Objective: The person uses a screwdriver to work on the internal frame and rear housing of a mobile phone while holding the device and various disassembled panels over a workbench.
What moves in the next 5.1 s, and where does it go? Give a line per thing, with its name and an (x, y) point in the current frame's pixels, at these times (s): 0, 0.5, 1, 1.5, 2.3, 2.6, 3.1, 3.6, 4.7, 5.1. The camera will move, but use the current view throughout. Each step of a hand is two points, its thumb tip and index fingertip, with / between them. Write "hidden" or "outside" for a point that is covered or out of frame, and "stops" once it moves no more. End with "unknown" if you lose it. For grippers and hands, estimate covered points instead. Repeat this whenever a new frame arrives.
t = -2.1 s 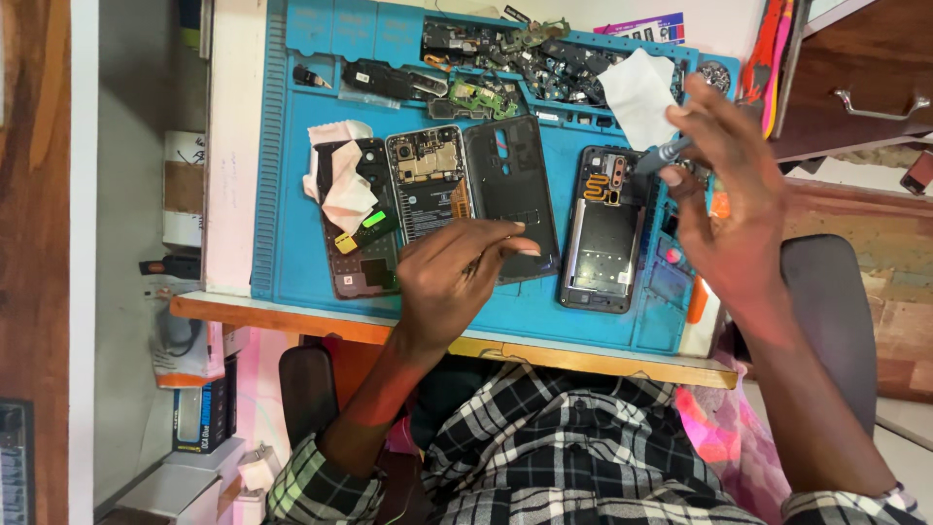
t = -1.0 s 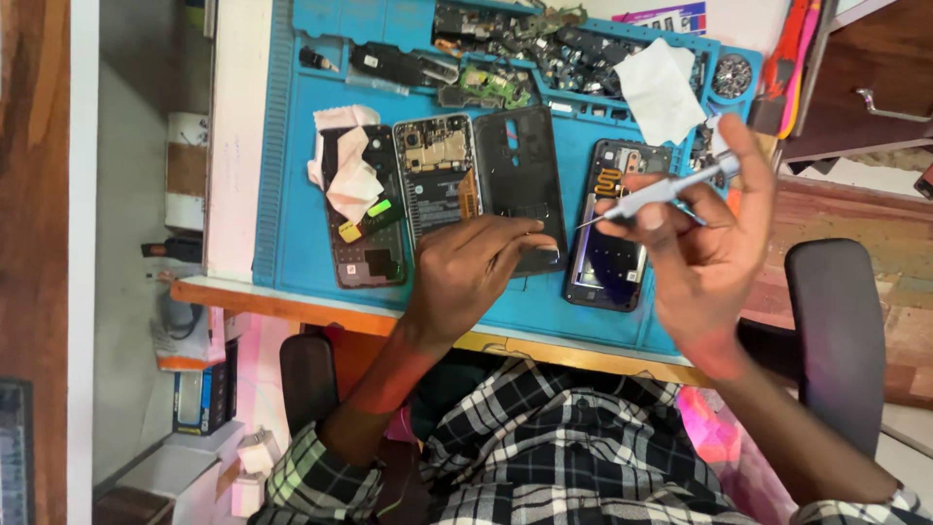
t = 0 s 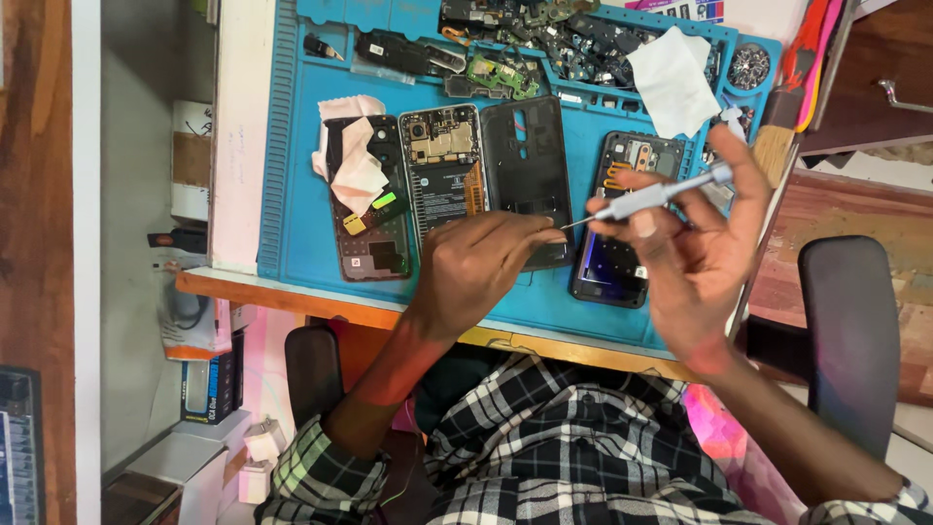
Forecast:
silver precision screwdriver: (649, 197) (730, 140) (705, 146) (716, 137) (631, 191) (645, 196) (654, 199) (675, 196) (675, 157) (675, 152)
left hand: (549, 240)/(546, 223) (546, 237)/(540, 225) (555, 237)/(542, 225) (543, 240)/(542, 226) (553, 257)/(563, 228) (553, 257)/(563, 229) (553, 257)/(565, 227) (541, 248)/(554, 220) (545, 243)/(550, 229) (544, 242)/(549, 228)
right hand: (645, 216)/(722, 143) (707, 161)/(803, 103) (680, 159)/(766, 101) (694, 153)/(778, 94) (623, 206)/(673, 134) (636, 209)/(705, 140) (637, 213)/(716, 148) (660, 213)/(761, 153) (670, 165)/(705, 115) (680, 159)/(698, 117)

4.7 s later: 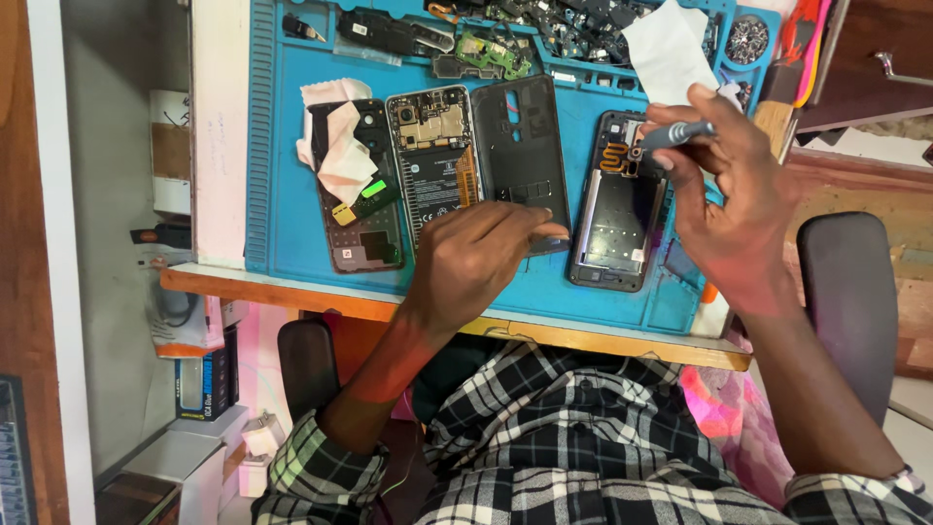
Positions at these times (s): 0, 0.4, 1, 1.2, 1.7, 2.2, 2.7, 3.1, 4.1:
silver precision screwdriver: (671, 136) (671, 130) (667, 133) (666, 137) (669, 135) (688, 151) (632, 204) (634, 227) (746, 120)
left hand: (538, 230)/(542, 215) (536, 228)/(541, 214) (520, 221)/(535, 203) (518, 219)/(530, 199) (521, 219)/(527, 207) (520, 219)/(529, 204) (533, 237)/(541, 223) (545, 255)/(554, 236) (520, 234)/(538, 210)
right hand: (666, 145)/(703, 90) (676, 138)/(695, 93) (680, 141)/(694, 90) (653, 151)/(683, 95) (667, 148)/(693, 98) (668, 160)/(740, 105) (616, 227)/(712, 151) (612, 248)/(708, 181) (719, 163)/(825, 98)

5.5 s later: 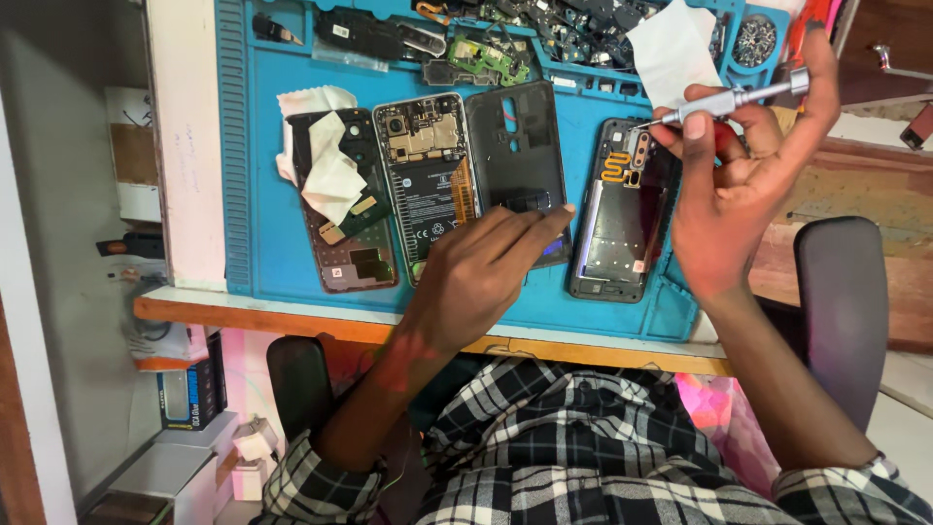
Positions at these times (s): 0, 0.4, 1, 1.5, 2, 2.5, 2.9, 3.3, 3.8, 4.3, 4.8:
silver precision screwdriver: (720, 104) (677, 122) (688, 119) (683, 123) (673, 163) (617, 215) (638, 234) (683, 145) (710, 125) (703, 134) (738, 137)
left hand: (529, 235)/(562, 206) (542, 238)/(564, 211) (534, 238)/(554, 213) (567, 259)/(548, 241) (566, 259)/(541, 244) (555, 255)/(539, 244) (559, 261)/(529, 196) (428, 172)/(437, 152) (442, 173)/(454, 157) (516, 210)/(514, 193) (607, 245)/(591, 188)
right hand: (694, 133)/(807, 67) (675, 134)/(720, 83) (684, 137)/(743, 85) (671, 138)/(736, 88) (655, 188)/(756, 92) (595, 241)/(677, 158) (614, 241)/(694, 175) (659, 162)/(762, 101) (684, 160)/(795, 99) (681, 165)/(783, 91) (717, 174)/(831, 114)

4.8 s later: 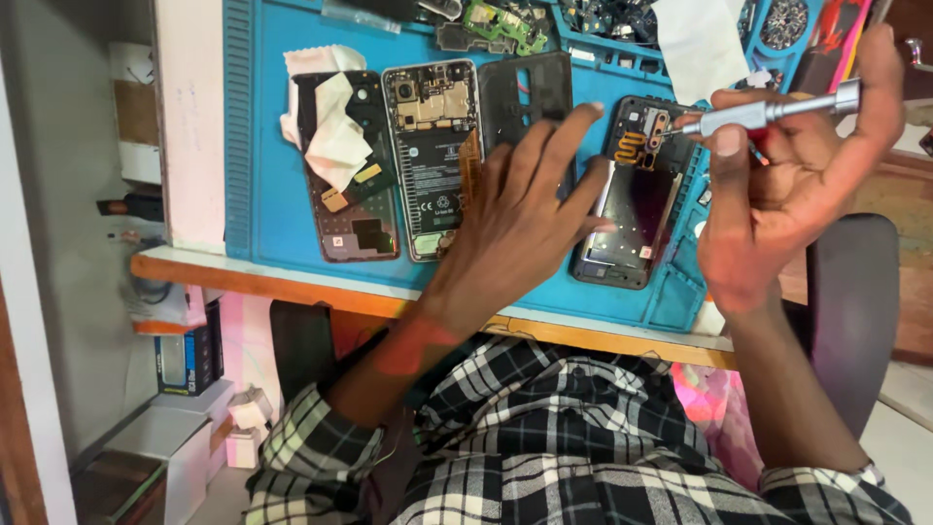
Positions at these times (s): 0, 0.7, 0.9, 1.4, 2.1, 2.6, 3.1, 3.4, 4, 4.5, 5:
silver precision screwdriver: (755, 115) (748, 121) (740, 122) (713, 142) (694, 153) (690, 148) (658, 155) (649, 157) (668, 142) (674, 142) (672, 151)
left hand: (610, 226)/(597, 167) (609, 217)/(602, 167) (602, 213)/(604, 160) (601, 212)/(596, 154) (603, 222)/(621, 161) (606, 216)/(619, 156) (601, 209)/(609, 147) (606, 204)/(610, 139) (584, 186)/(590, 147) (595, 211)/(600, 179) (597, 223)/(604, 202)
right hand: (730, 155)/(857, 92) (728, 149)/(849, 69) (719, 149)/(832, 80) (682, 152)/(797, 89) (665, 166)/(762, 106) (661, 159)/(751, 104) (644, 164)/(690, 113) (635, 163)/(675, 115) (664, 146)/(693, 88) (660, 153)/(707, 101) (675, 151)/(699, 96)

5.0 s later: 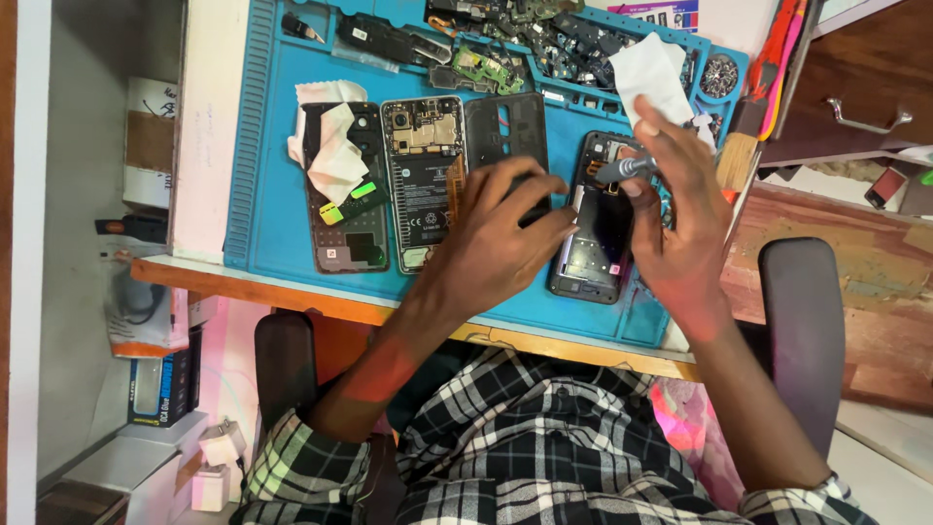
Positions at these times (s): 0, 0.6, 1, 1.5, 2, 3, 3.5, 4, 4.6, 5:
silver precision screwdriver: (624, 171) (602, 171) (715, 140) (702, 140) (591, 191) (537, 173) (573, 170) (578, 168) (573, 137) (557, 134)
left hand: (566, 236)/(571, 218) (561, 281)/(583, 262) (584, 240)/(591, 176) (577, 251)/(588, 183) (440, 154)/(449, 139) (428, 157)/(437, 145) (475, 184)/(477, 152) (531, 230)/(511, 206) (470, 176)/(467, 163) (469, 175)/(466, 161)
right hand: (628, 172)/(642, 125) (612, 174)/(618, 135) (712, 156)/(806, 118) (701, 156)/(782, 116) (572, 209)/(629, 134) (526, 196)/(562, 117) (561, 191)/(618, 108) (573, 184)/(626, 110) (557, 154)/(626, 79) (539, 152)/(599, 88)

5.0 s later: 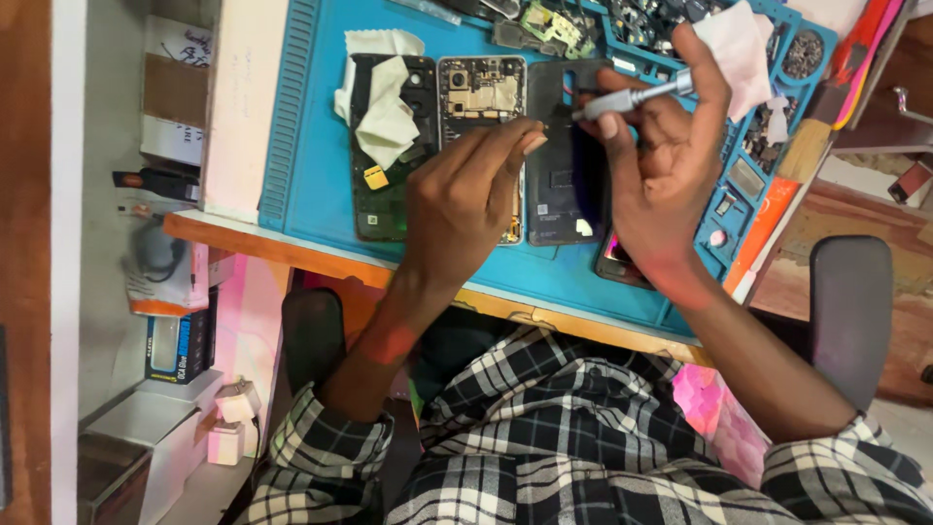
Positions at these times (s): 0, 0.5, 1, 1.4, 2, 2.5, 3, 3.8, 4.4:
silver precision screwdriver: (630, 99) (797, 101) (787, 119) (767, 126) (757, 134) (753, 148) (711, 162) (781, 138) (783, 123)
left hand: (533, 138)/(530, 123) (562, 161)/(559, 143) (573, 166)/(567, 148) (570, 170)/(567, 149) (574, 180)/(569, 157) (574, 181)/(570, 158) (575, 181)/(571, 158) (575, 185)/(571, 160) (625, 228)/(629, 198)
right hand: (606, 118)/(688, 47) (788, 116)/(858, 63) (773, 131)/(856, 81) (752, 139)/(831, 80) (730, 151)/(828, 92) (717, 167)/(828, 107) (713, 169)/(746, 139) (743, 161)/(864, 108) (758, 152)/(875, 99)

